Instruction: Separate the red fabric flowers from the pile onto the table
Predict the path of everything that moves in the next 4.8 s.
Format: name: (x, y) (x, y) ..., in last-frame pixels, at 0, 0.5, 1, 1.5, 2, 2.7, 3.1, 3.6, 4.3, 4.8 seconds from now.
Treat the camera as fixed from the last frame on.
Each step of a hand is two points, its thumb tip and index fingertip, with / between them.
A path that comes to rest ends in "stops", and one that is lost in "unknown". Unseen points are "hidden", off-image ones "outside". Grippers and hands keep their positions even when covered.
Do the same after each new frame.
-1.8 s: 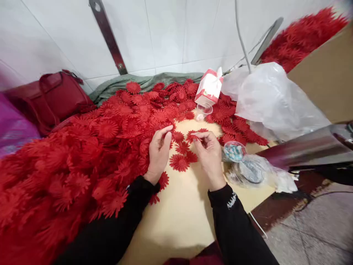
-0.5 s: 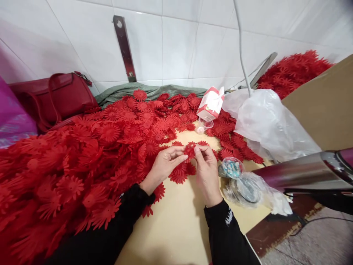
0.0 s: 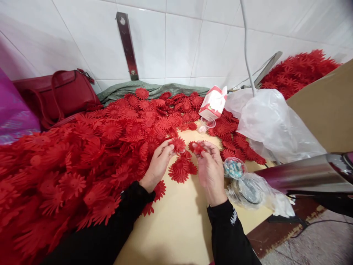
red fabric flower stack: (179, 170) (179, 170) (179, 170) (179, 170) (179, 170) (191, 166) (189, 150) (185, 148) (174, 145) (176, 146)
small red fabric flower stack: (178, 145) (176, 145) (174, 143) (182, 150) (170, 137) hidden hidden hidden hidden hidden
left hand: (176, 144)/(177, 142) (180, 145)/(178, 142) (177, 144)/(176, 142) (185, 148)/(181, 153) (172, 140)/(166, 138) (192, 169)/(196, 164) (185, 155)/(184, 143) (186, 153)/(186, 145) (177, 143)/(176, 141) (178, 145)/(178, 139)
right hand: (203, 150)/(205, 144) (197, 150)/(203, 140) (196, 150)/(195, 148) (188, 151)/(189, 147) (206, 146)/(205, 146) (203, 156)/(200, 144) (202, 148)/(196, 143) (197, 149)/(190, 146) (199, 150)/(193, 148) (184, 155)/(190, 136)

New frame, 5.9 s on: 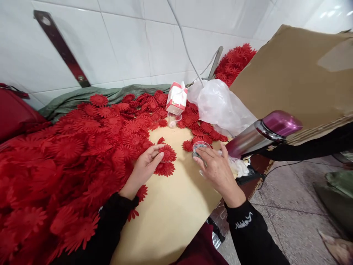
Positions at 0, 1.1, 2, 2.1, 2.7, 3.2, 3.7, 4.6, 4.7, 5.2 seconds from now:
red fabric flower stack: (167, 154) (170, 156) (172, 158) (172, 158) (171, 154) (167, 152) (165, 152) (162, 150) (162, 150) (162, 144)
left hand: (166, 154)/(166, 146) (171, 166)/(169, 151) (171, 166)/(175, 152) (170, 166)/(176, 153) (167, 156)/(169, 149) (167, 156)/(164, 143) (168, 158)/(166, 145) (151, 145)/(154, 140) (148, 144)/(152, 141) (147, 143)/(152, 141)
right hand: (195, 156)/(195, 153) (198, 161)/(199, 147) (168, 162)/(179, 144) (167, 158)/(174, 146) (176, 153)/(173, 146) (194, 158)/(194, 145) (170, 172)/(167, 153) (177, 139)/(174, 156) (171, 134)/(169, 150) (166, 131)/(164, 135)

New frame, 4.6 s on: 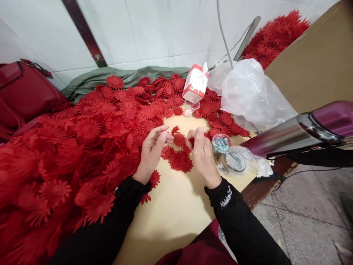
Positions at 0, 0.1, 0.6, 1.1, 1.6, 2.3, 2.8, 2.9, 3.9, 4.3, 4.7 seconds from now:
red fabric flower stack: (179, 139) (179, 139) (178, 132) (180, 128) (173, 135) (155, 139) (160, 138) (161, 138) (152, 142) stops
left hand: (166, 132)/(169, 128) (163, 131)/(167, 128) (162, 130)/(167, 129) (162, 129)/(166, 128) (147, 134)/(153, 132) (157, 140)/(155, 136) (161, 140)/(159, 143) (161, 139)/(158, 140) (154, 138)/(156, 145) (154, 139)/(156, 135) (155, 139)/(154, 139)
right hand: (197, 127)/(190, 147) (189, 122)/(184, 139) (183, 118)/(180, 123) (185, 118)/(178, 123) (179, 122)/(177, 132) (160, 142)/(156, 130) (159, 142)/(164, 146) (156, 144)/(159, 138) (157, 144)/(155, 139) (161, 139)/(159, 139) (158, 140)/(159, 141)

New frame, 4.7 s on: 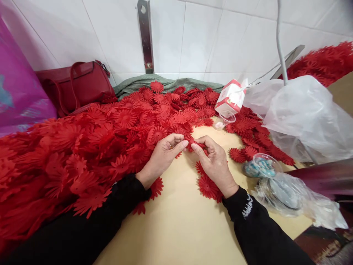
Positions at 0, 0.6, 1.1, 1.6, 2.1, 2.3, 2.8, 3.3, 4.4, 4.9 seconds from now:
red fabric flower stack: (189, 143) (191, 141) (190, 144) (189, 145) (192, 148) (192, 149) (198, 141) hidden (186, 171) (186, 171)
red fabric flower: hidden hidden hidden hidden hidden hidden hidden (188, 139) (191, 143) (197, 142)
left hand: (190, 143)/(187, 143) (191, 141)/(187, 142) (189, 141)/(191, 148) (189, 142)/(189, 149) (192, 145)/(192, 151) (190, 147)/(192, 152) (188, 150)/(188, 154) (182, 138)/(182, 144) (192, 141)/(189, 151) (195, 147)/(188, 139)
right hand: (192, 144)/(192, 147) (195, 143)/(195, 136) (194, 144)/(191, 139) (191, 146)/(190, 143) (195, 145)/(194, 145) (197, 146)/(195, 149) (209, 136)/(209, 142) unknown

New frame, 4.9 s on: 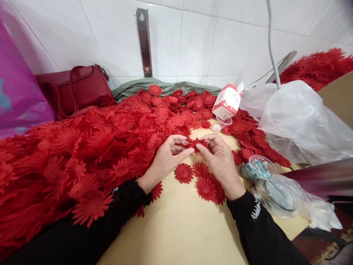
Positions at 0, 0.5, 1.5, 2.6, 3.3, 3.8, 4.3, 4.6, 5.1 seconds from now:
red fabric flower: (194, 144) (193, 145) (201, 147) hidden hidden hidden hidden hidden hidden
small red fabric flower stack: hidden hidden hidden (164, 139) (170, 135) (183, 143) (187, 143) (180, 136) (186, 141)
left hand: (192, 150)/(185, 141) (194, 152)/(191, 143) (181, 147)/(179, 149) (171, 134)/(167, 143) (173, 133)/(172, 137) (188, 143)/(184, 148) (187, 143)/(184, 146) (180, 141)/(175, 130) (185, 144)/(186, 144)
right hand: (197, 144)/(201, 143) (195, 144)/(198, 145) (200, 144)/(203, 139) (198, 143)/(197, 141) (198, 139)/(196, 138) (190, 145)/(188, 144) unknown

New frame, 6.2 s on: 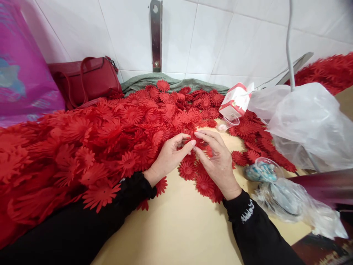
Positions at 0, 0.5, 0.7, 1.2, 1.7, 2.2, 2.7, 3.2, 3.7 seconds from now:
small red fabric flower stack: (192, 140) (191, 137) (192, 139) (199, 146) (194, 140) (191, 143) (190, 138) (186, 133) (184, 135)
left hand: (196, 143)/(195, 143) (195, 141)/(188, 148) (197, 141)/(189, 149) (200, 147)/(198, 150) (196, 138)/(192, 145) (188, 140)/(189, 140) (196, 139)/(190, 148) (188, 137)/(183, 132) (185, 136)/(189, 131)
right hand: (196, 146)/(194, 134) (195, 147)/(192, 136) (194, 147)/(193, 141) (207, 139)/(211, 142) (223, 133)/(220, 129) (205, 143)/(203, 130) (196, 147)/(194, 137) (224, 135)/(222, 127) (191, 151)/(188, 152)

